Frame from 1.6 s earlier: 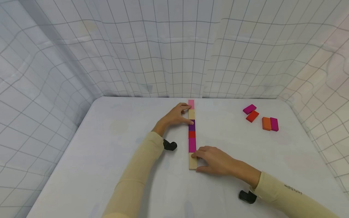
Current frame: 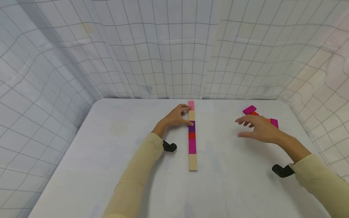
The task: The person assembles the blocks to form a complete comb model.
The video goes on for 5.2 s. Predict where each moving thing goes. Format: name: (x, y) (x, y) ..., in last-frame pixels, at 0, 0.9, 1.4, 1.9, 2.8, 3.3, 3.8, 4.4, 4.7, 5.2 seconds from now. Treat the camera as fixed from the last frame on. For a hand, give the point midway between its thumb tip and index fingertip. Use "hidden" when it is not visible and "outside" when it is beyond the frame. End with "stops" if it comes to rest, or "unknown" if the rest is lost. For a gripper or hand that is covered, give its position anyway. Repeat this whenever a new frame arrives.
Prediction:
magenta block: (274, 123) (274, 123) (276, 125) (278, 129) (266, 116) (250, 109) (232, 104) (213, 105) (205, 106) (201, 104)
right hand: (231, 129) (267, 123) (270, 127) (274, 130) (261, 117) (245, 110) (227, 105) (209, 106) (201, 107) (197, 104)

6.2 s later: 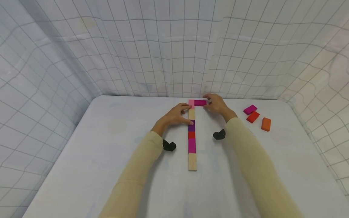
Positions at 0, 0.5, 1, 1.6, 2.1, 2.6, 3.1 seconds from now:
orange block: (266, 124) (266, 124) (266, 124) (266, 124) (266, 126) (266, 124) (268, 116)
right hand: (199, 102) (211, 102) (228, 103) (253, 110) (261, 124) (262, 125) (261, 118)

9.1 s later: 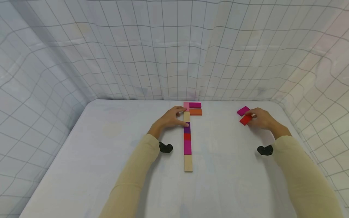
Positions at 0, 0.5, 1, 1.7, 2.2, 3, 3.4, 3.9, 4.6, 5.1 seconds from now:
red block: (246, 119) (245, 123) (237, 121) (221, 118) (211, 121) (199, 123) stops
right hand: (241, 119) (241, 123) (232, 122) (217, 120) (207, 121) (195, 123) (192, 124) (192, 123) (204, 120) (217, 116)

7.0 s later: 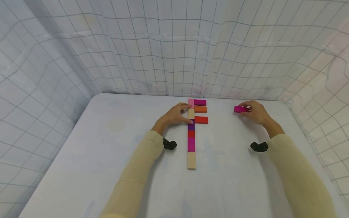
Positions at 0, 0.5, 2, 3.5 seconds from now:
magenta block: (241, 109) (231, 112) (207, 127) (202, 129)
right hand: (234, 110) (225, 113) (200, 128) (195, 130)

